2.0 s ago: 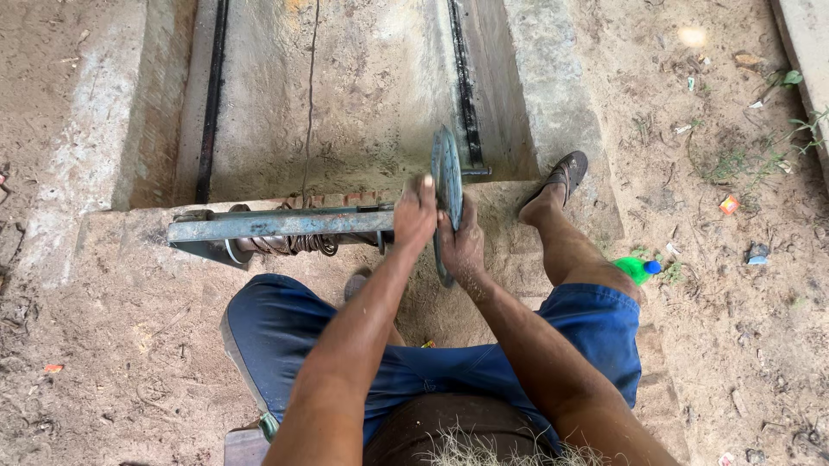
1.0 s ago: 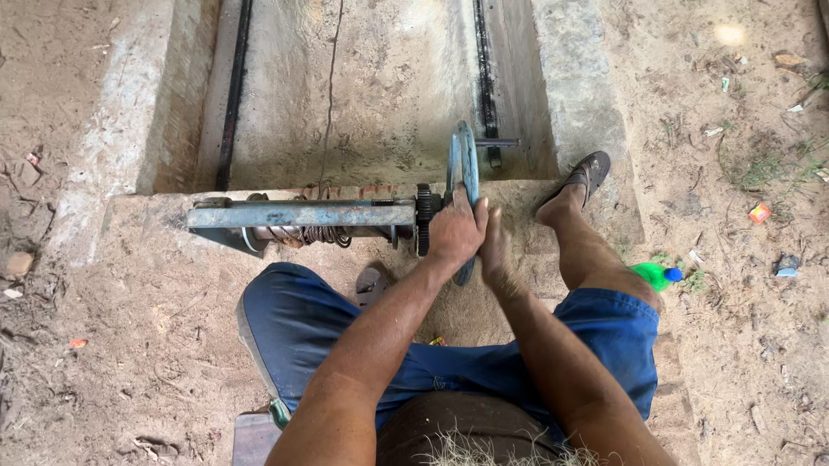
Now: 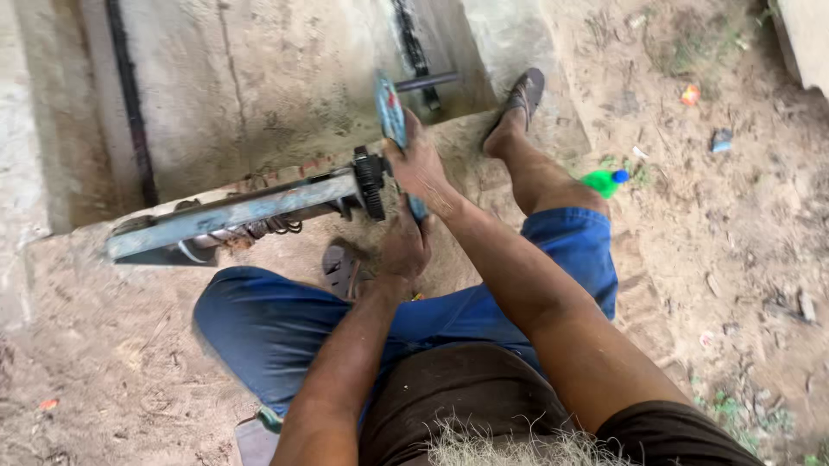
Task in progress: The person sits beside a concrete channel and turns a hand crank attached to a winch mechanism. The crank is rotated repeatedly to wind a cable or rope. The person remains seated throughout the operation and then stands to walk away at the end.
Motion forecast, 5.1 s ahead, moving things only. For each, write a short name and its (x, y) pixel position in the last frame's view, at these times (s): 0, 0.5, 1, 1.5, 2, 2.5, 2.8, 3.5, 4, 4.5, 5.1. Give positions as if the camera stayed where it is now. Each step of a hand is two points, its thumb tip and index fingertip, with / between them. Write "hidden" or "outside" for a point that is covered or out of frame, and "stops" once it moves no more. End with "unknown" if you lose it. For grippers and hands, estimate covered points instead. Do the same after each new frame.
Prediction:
blue metal crank wheel: (400, 150) (414, 126) (418, 131) (409, 136) (400, 131) (398, 138) (404, 144) (401, 134) (389, 138) (392, 155) (417, 172)
left hand: (428, 218)/(402, 192) (402, 161)/(396, 160) (392, 86)/(382, 94) (414, 82)/(405, 101) (425, 148)/(412, 145) (431, 197)/(412, 185) (431, 227)/(417, 210) (411, 80)/(393, 109) (412, 148)/(382, 145) (425, 232)/(411, 226) (424, 247)/(413, 226)
right hand: (390, 140)/(408, 104) (418, 156)/(430, 145) (425, 192)/(438, 174) (422, 220)/(426, 211) (424, 116)/(422, 121) (383, 93)/(394, 93) (399, 138)/(413, 139) (412, 211)/(416, 173) (427, 217)/(413, 199) (439, 148)/(439, 125) (422, 105)/(429, 104)

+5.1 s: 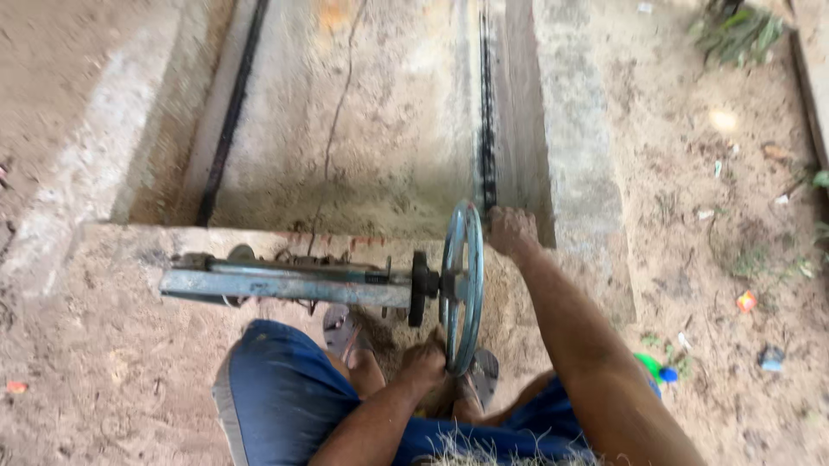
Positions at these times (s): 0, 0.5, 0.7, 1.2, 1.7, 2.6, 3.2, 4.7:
blue metal crank wheel: (462, 285) (459, 265) (465, 265) (477, 274) (462, 258) (463, 258) (500, 152) (481, 165)
left hand: (446, 362)/(441, 334) (456, 383)/(436, 379) (470, 361)/(449, 356) (466, 360)/(451, 354) (460, 308)/(450, 307) (309, 334)/(298, 305) (322, 253)/(318, 227) (122, 438)/(135, 452)
right hand: (487, 225)/(493, 225) (483, 326)/(504, 322) (499, 350)/(504, 340) (470, 248)/(479, 241) (511, 296)/(510, 292) (473, 253)/(486, 242) (506, 207)/(499, 216) (448, 172)/(448, 174)

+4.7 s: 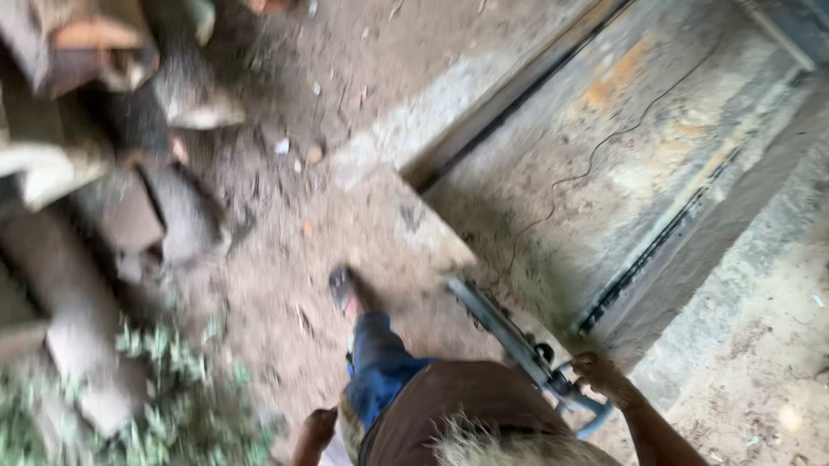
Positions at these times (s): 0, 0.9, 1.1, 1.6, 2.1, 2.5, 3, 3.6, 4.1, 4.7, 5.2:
blue metal crank wheel: (579, 395) (602, 388) hidden hidden hidden hidden hidden hidden hidden hidden hidden
left hand: (308, 352)/(304, 356) (330, 175)/(325, 184) (359, 132)/(353, 143) (389, 2)/(378, 16) outside outside outside outside outside outside outside
right hand: (560, 363)/(558, 355) (518, 238)/(518, 239) (536, 163)/(537, 165) (572, 169)/(572, 174) (675, 61)/(673, 73) outside (704, 0)/(695, 14) outside outside outside outside

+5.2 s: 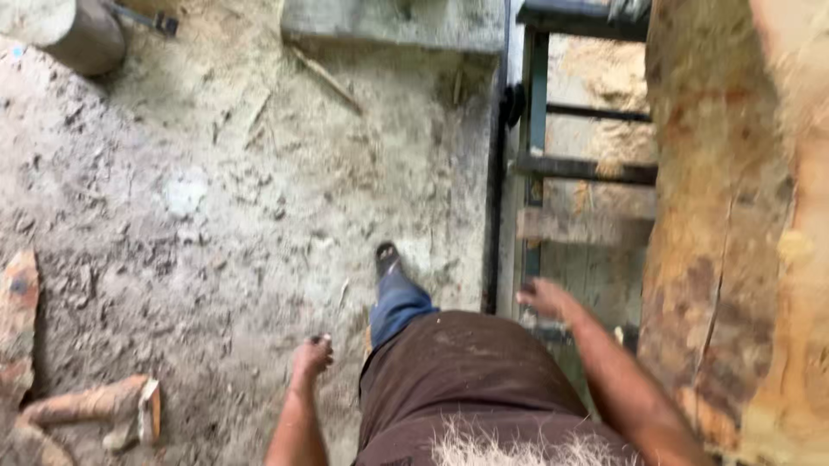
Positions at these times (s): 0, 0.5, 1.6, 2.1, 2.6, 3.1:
clear bottle with white cap: hidden (423, 65) (279, 296) (341, 395) (441, 442) (431, 324)
left hand: (337, 328)/(335, 340) (297, 254)/(291, 252) (271, 315)/(261, 303) (316, 400)/(305, 397) outside/(460, 463) outside
right hand: (515, 298)/(519, 284) (498, 338)/(504, 336) (449, 399)/(445, 391) (380, 401)/(376, 375) (399, 446)/(408, 412) (458, 388)/(477, 354)

